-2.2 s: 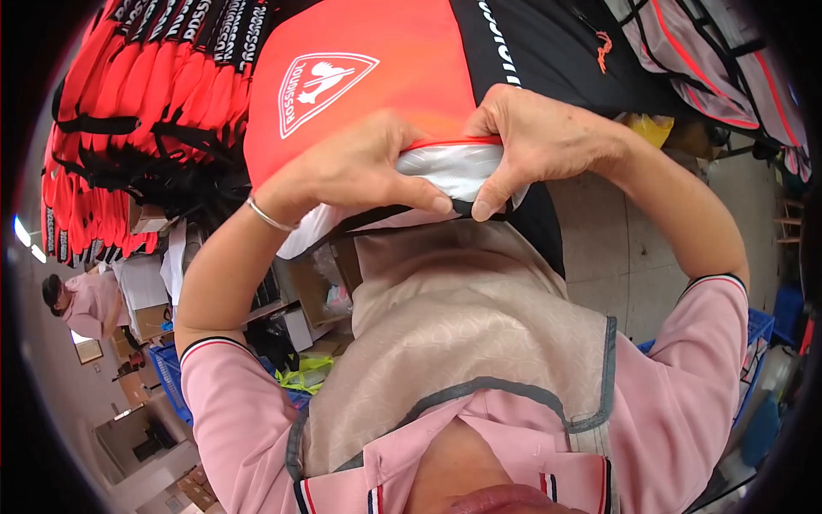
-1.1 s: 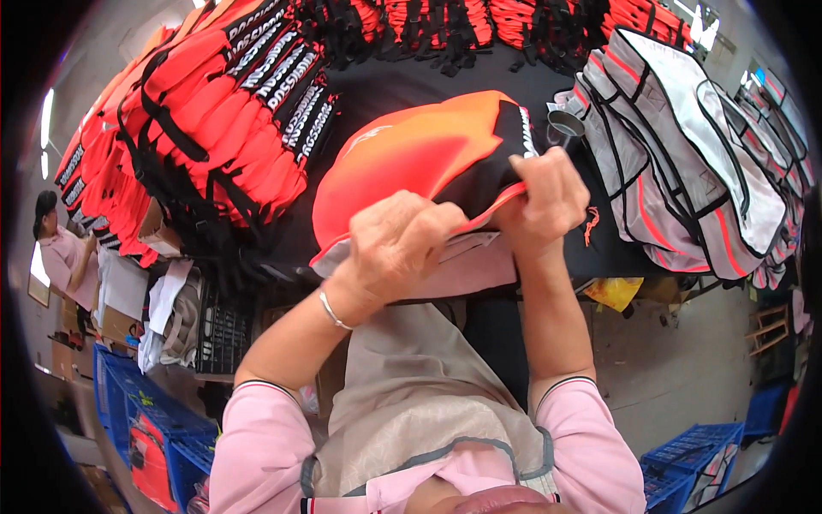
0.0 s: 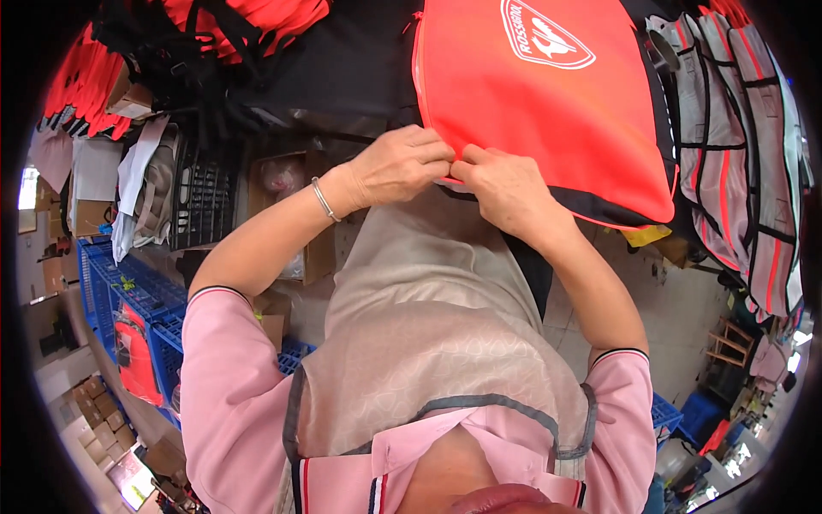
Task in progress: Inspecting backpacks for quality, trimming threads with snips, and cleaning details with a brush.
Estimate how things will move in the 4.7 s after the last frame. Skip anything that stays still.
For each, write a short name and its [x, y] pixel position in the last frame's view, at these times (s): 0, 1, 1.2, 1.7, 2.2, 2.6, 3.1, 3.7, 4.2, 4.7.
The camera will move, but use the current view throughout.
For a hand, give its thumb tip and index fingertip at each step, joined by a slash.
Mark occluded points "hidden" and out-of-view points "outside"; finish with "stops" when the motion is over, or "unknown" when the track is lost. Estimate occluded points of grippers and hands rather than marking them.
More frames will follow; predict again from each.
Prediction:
neon red and black backpack: [539, 103] [645, 33] [680, 40] [590, 19] [659, 38] [486, 124] [461, 121] [492, 143] [487, 153] [488, 140]
left hand: [432, 175]/[439, 167] outside outside unknown
right hand: [482, 185]/[473, 177] [730, 57]/[742, 58] [731, 36]/[737, 53] unknown

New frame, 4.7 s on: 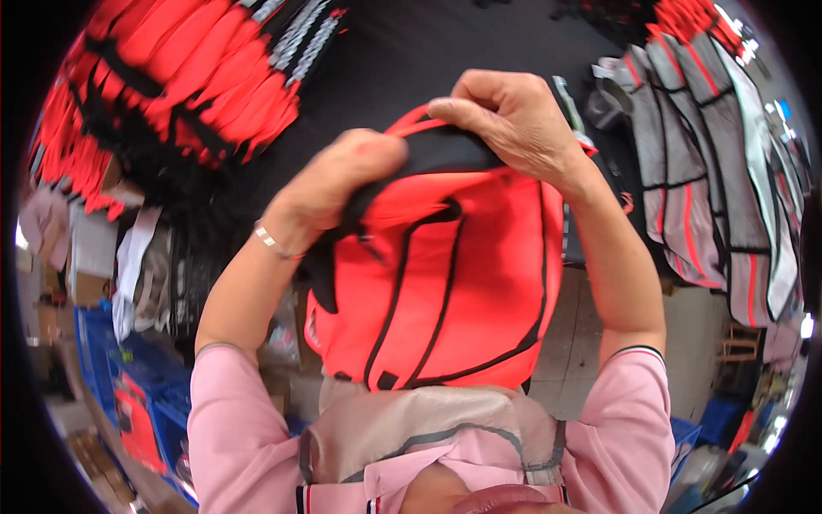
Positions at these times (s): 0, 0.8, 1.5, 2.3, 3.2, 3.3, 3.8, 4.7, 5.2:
neon red and black backpack: [437, 257] [440, 207] [437, 282] [455, 249] [441, 215] [451, 204] [447, 224] [435, 243] [431, 247]
black thread snips: [614, 168] [614, 168] [614, 168] [614, 168] [614, 168] [614, 168] [614, 168] [543, 138] [542, 146]
left hand: [391, 147]/[410, 152] [501, 97]/[517, 57] [483, 361]/[459, 337] [497, 116]/[485, 140] [393, 97]/[410, 74] [400, 45]/[402, 42] [404, 67]/[393, 63] [501, 194]/[494, 171] [492, 161]/[490, 150]
right hand: [452, 101]/[465, 109] [524, 105]/[531, 81] [506, 365]/[515, 357] [515, 146]/[513, 131] [511, 103]/[498, 78] [493, 48]/[510, 42] [513, 72]/[517, 84] [525, 144]/[545, 132] [522, 152]/[540, 141]

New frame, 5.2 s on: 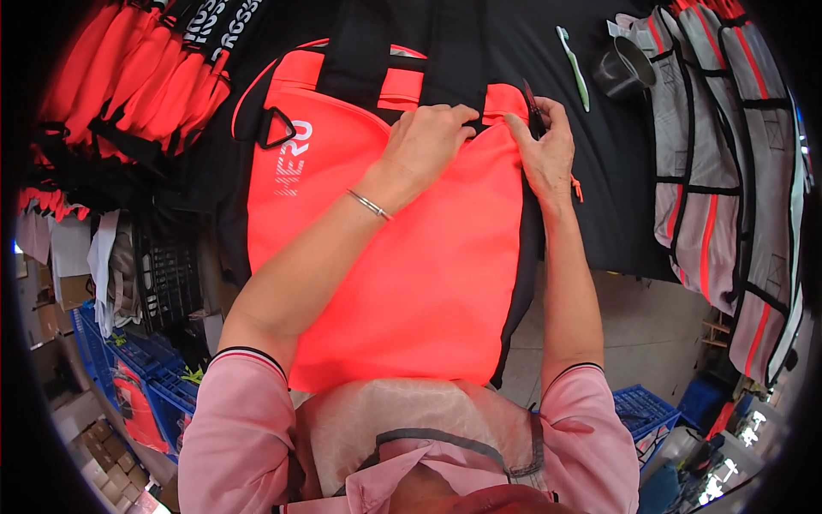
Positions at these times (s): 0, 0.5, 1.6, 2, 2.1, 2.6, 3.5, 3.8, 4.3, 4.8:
black thread snips: [534, 111] [531, 111] [500, 108] [490, 108] [483, 101] [447, 72] [428, 73] [435, 68] [403, 92] [397, 99]
left hand: [467, 127]/[466, 112] [476, 122]/[467, 119] [465, 120]/[457, 115] [472, 140]/[472, 135] [482, 162]/[486, 156] [363, 116]/[360, 109] [365, 101]/[362, 88] [383, 102]/[376, 94] [375, 98]/[369, 94] [385, 149]/[378, 147]
right hand: [508, 116]/[533, 103] [507, 117]/[533, 101] [504, 111]/[514, 95] [500, 100]/[512, 91] [486, 65]/[509, 49] [437, 72]/[446, 68] [416, 76]/[437, 66] [423, 70]/[445, 72] [399, 98]/[418, 90] [403, 95]/[409, 79]

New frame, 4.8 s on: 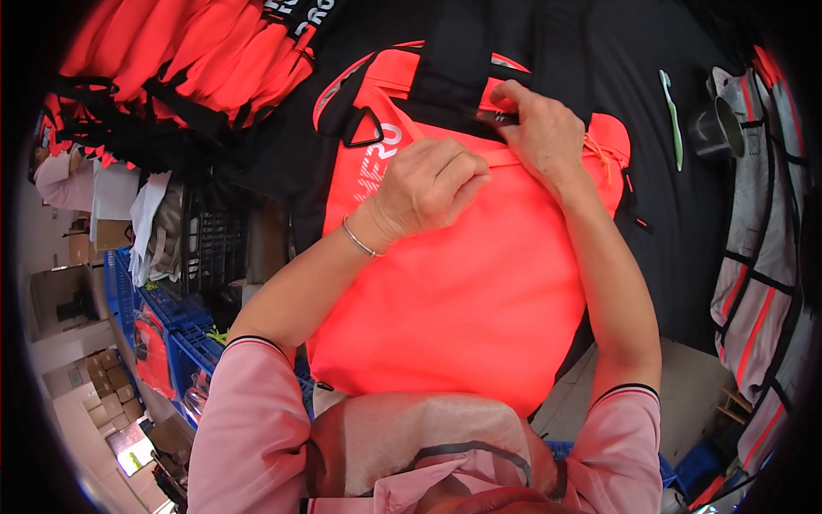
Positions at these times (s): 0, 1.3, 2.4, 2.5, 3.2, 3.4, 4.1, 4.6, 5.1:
neon red and black backpack: [456, 251] [453, 243] [421, 243] [413, 245] [424, 240] [423, 240] [419, 239] [401, 263] [395, 290]
black thread snips: [497, 118] [503, 116] [453, 101] [448, 109] [480, 98] [474, 118] [544, 107] [438, 112] [455, 84]
left hand: [478, 171]/[474, 169] [408, 101]/[402, 98] [375, 121]/[385, 84] [369, 128]/[387, 90] [371, 128]/[392, 96] [371, 125]/[379, 108] [328, 153]/[312, 130] [347, 231]/[314, 194] [358, 305]/[334, 261]
right hand: [501, 113]/[510, 97] [518, 120]/[519, 106] [436, 117]/[462, 100] [429, 126]/[456, 99] [464, 105]/[480, 97] [462, 123]/[478, 113] [507, 89]/[521, 90] [407, 109]/[433, 126] [426, 86]/[435, 97]

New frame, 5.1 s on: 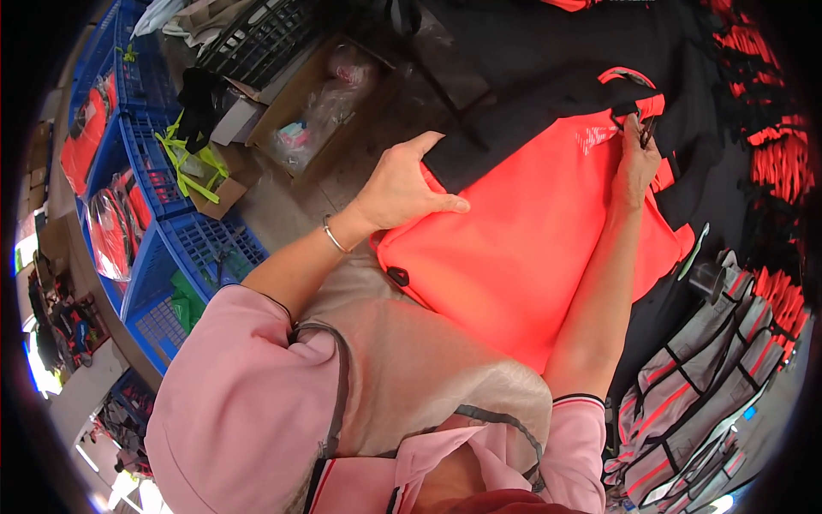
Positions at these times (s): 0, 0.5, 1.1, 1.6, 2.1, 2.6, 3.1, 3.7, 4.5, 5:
neon red and black backpack: [514, 218] [544, 216] [540, 215] [606, 233] [628, 232] [616, 260] [564, 226] [562, 226] [559, 224] [541, 223]
black thread snips: [646, 131] [652, 148] [694, 189] [715, 215] [706, 247] [688, 296] [622, 299] [587, 318] [587, 321] [566, 310]
left hand: [465, 206]/[452, 147] [465, 198]/[464, 154] [513, 98]/[510, 111] [642, 186]/[669, 171] [703, 110]/[677, 118] [636, 296]/[652, 272] [568, 298]/[567, 283] [561, 292]/[573, 288] [559, 291]/[576, 289] [529, 309]/[543, 299]
right hand: [631, 112]/[623, 119] [638, 127]/[630, 141] [636, 129]/[626, 135] [709, 195]/[699, 202] [689, 208]/[697, 200] [687, 278]/[680, 283] [622, 298]/[612, 289] [582, 318]/[587, 317] [579, 317]/[582, 314] [589, 324]/[589, 323]

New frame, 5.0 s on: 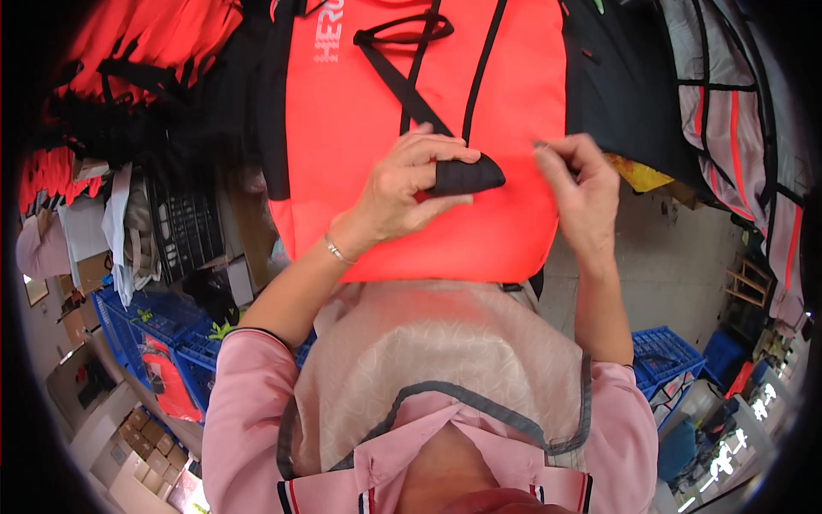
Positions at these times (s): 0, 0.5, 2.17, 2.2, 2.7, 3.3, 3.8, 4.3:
neon red and black backpack: [417, 128] [420, 151] [411, 131] [410, 135] [410, 148] stops
black thread snips: [506, 166] [487, 176] [494, 174] [496, 177] [485, 204] [475, 197] [493, 203] [488, 199]
left hand: [462, 205]/[464, 183] [447, 248]/[411, 202] [451, 204]/[445, 185] [450, 205]/[444, 186] [462, 226]/[455, 199] [465, 227]/[457, 200] [466, 221]/[459, 202] [460, 219]/[456, 200]
right hand: [535, 154]/[542, 152] [463, 191]/[478, 184] [471, 171]/[496, 149] [473, 181]/[498, 156] [483, 214]/[498, 196] [477, 208]/[492, 189] [487, 214]/[507, 198] [485, 209]/[500, 195]

